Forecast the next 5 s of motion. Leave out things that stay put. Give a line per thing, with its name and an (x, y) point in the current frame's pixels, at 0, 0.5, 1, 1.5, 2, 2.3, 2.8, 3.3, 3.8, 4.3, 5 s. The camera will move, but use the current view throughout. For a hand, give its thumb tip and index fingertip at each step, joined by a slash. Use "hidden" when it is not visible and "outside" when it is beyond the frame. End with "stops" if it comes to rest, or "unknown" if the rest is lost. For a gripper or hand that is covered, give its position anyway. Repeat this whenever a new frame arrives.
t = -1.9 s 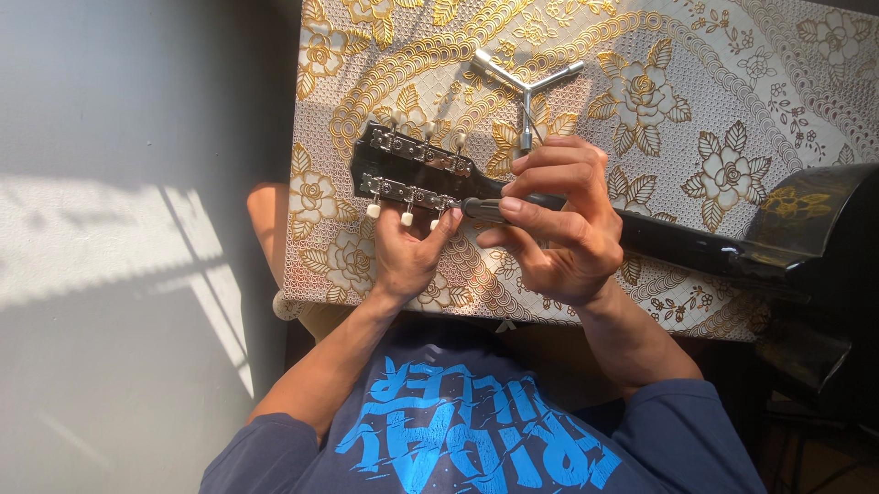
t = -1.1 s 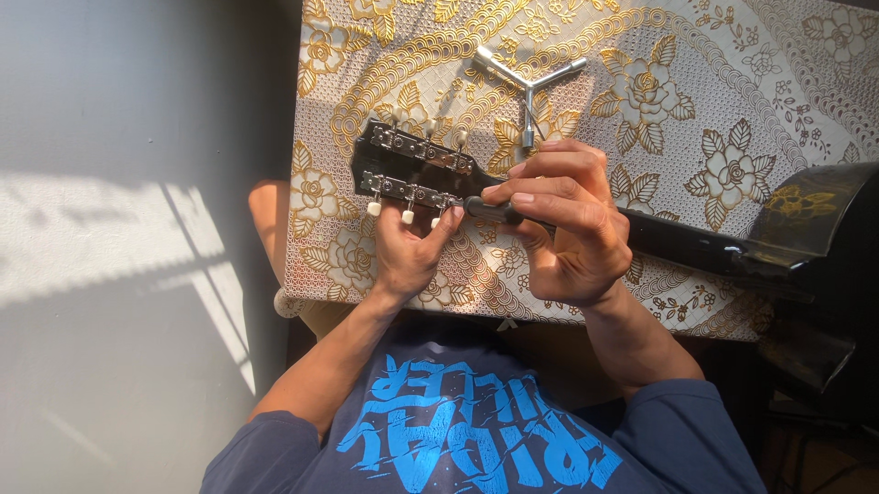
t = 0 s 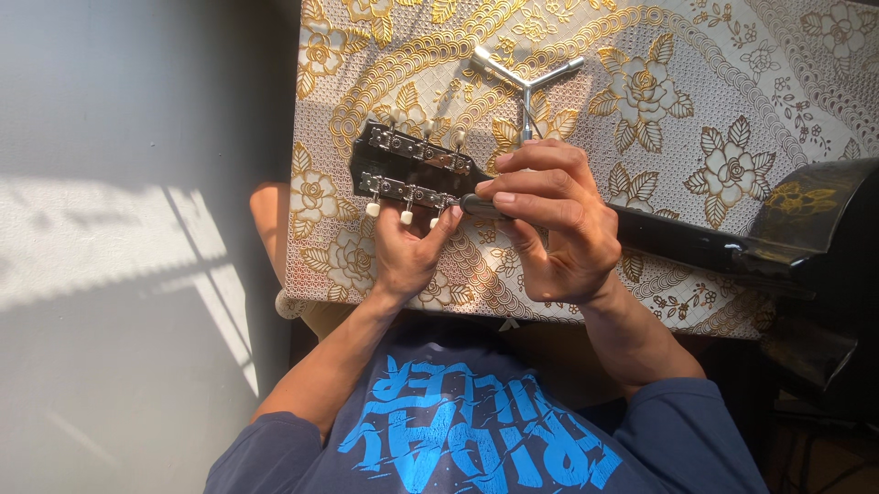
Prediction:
black-handled screwdriver: (478, 204) (476, 206) (476, 207) (474, 206) (471, 206) (470, 204) (608, 132) (604, 150) (602, 165) stops
small tuner gear with screw: hidden hidden hidden hidden hidden hidden hidden hidden (455, 208) (453, 214) (465, 232)
left hand: (453, 222)/(425, 191) (450, 225)/(426, 195) (449, 226)/(426, 198) (448, 227)/(426, 200) (450, 224)/(427, 196) (451, 222)/(427, 193) (457, 205)/(446, 210) (456, 223)/(431, 193) (459, 228)/(431, 183) (437, 220)/(444, 204) (422, 227)/(432, 223)
right hand: (497, 225)/(490, 206) (475, 226)/(493, 208) (486, 226)/(489, 217) (477, 223)/(487, 211) (488, 225)/(483, 211) (497, 223)/(483, 211) (602, 133)/(625, 107) (557, 150)/(554, 141) (468, 212)/(452, 215) (451, 215)/(453, 217) (467, 223)/(470, 219)

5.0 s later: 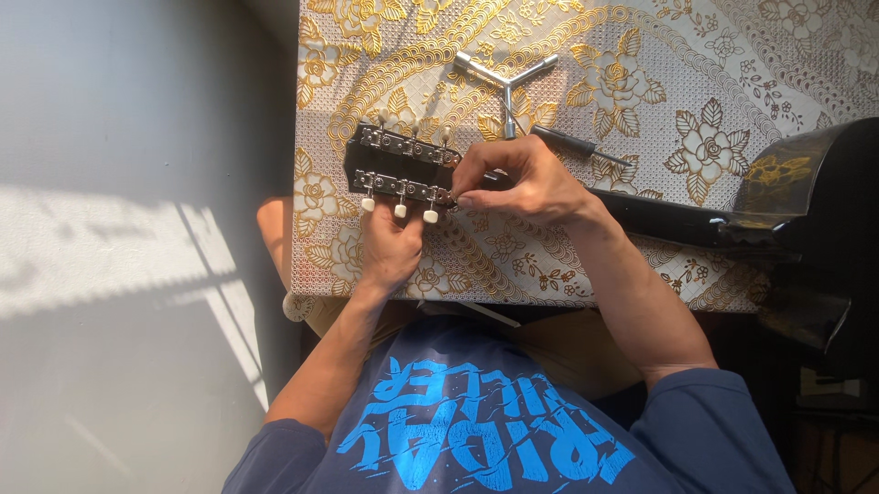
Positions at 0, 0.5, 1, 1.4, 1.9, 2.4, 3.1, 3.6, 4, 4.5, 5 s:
tuning key with white knob: (430, 214) (430, 214) (430, 214) (430, 214) (430, 214) (430, 214) (433, 205) (433, 201) (422, 44) outside outside
metal tuner string post: hidden (341, 190) (309, 26) outside outside outside stops
small tuner gear with screw: (452, 200) (451, 188) (424, 83) outside outside outside stops
left hand: (419, 220)/(429, 216) (338, 197)/(332, 184) (320, 33)/(311, 31) outside outside (290, 85)/(281, 65) (389, 169)/(377, 144) (393, 164)/(359, 123) (388, 181)/(350, 130) (382, 180)/(346, 136) (377, 178)/(342, 133)
right hand: (456, 201)/(459, 196) (454, 189)/(454, 184) (430, 87)/(432, 82) outside outside outside (424, 204)/(431, 196) (438, 204)/(436, 206) (421, 38)/(426, 31) outside outside

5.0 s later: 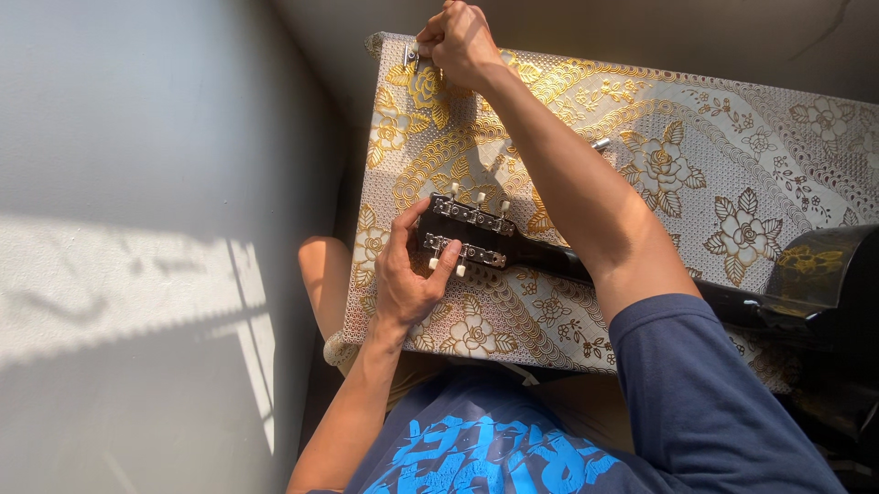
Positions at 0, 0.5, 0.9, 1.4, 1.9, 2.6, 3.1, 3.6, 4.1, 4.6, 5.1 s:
black-handled screwdriver: hidden hidden (608, 210) (651, 203) (553, 257) (528, 254) (524, 259) (518, 257) (519, 262) hidden hidden
left hand: (457, 247)/(428, 203) (463, 246)/(431, 202) (470, 249)/(439, 200) (471, 255)/(438, 205) (471, 251)/(459, 229) (481, 245)/(468, 222) stops
right hand: (430, 48)/(417, 40) (457, 47)/(457, 32) (609, 214)/(614, 194) (636, 211)/(654, 188) (532, 265)/(561, 228) (516, 262)/(539, 242) (509, 266)/(531, 240) (507, 260)/(520, 244) (515, 267)/(523, 253) (547, 227)/(516, 275) (525, 223)/(520, 277)

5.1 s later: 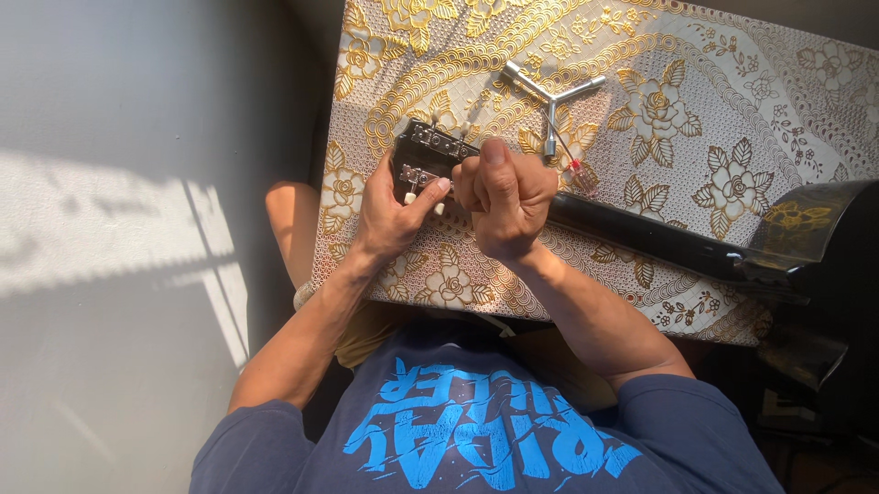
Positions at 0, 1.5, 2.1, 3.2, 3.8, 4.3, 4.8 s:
right hand: (498, 148)/(491, 212) (489, 197)/(496, 184) (493, 210)/(503, 188) (493, 188)/(512, 169) (494, 197)/(499, 183) stops

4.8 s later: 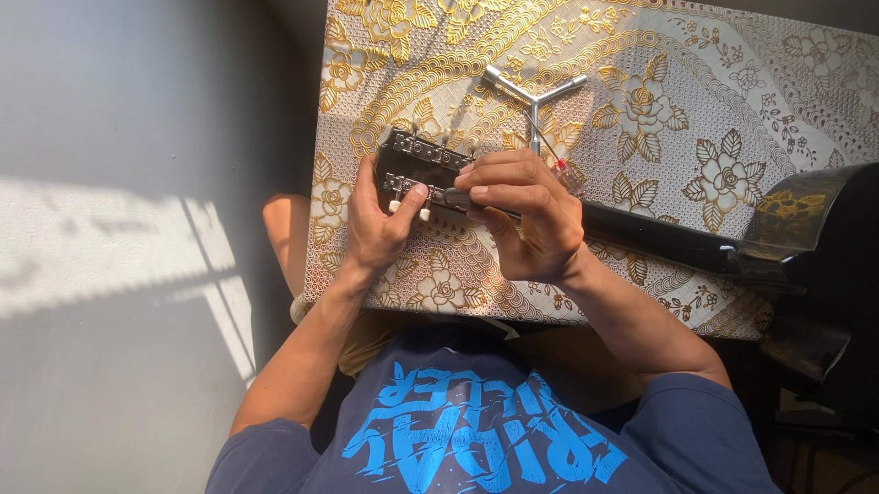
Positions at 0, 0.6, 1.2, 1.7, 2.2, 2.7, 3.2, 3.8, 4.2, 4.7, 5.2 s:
right hand: (466, 208)/(469, 195) (467, 206)/(463, 191) (453, 221)/(464, 196) (458, 223)/(462, 200) (454, 221)/(463, 202) (453, 222)/(463, 201) (455, 223)/(462, 200) (454, 215)/(470, 194) (452, 224)/(462, 199) stops

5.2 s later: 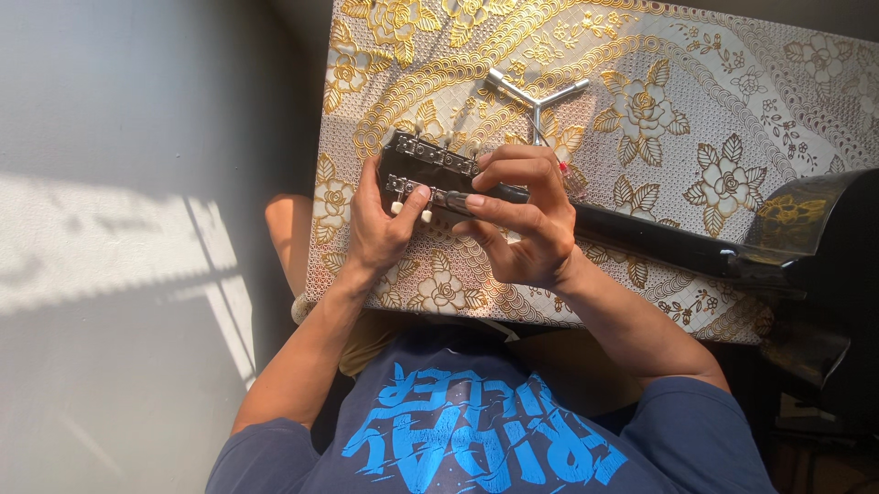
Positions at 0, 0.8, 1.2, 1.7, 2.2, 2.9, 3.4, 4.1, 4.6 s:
right hand: (458, 222)/(468, 200) (474, 214)/(470, 198) (464, 211)/(473, 192) (456, 212)/(458, 201) (463, 208)/(466, 189) (460, 216)/(464, 199) (455, 220)/(459, 200) (455, 216)/(462, 199) (459, 210)/(463, 190)

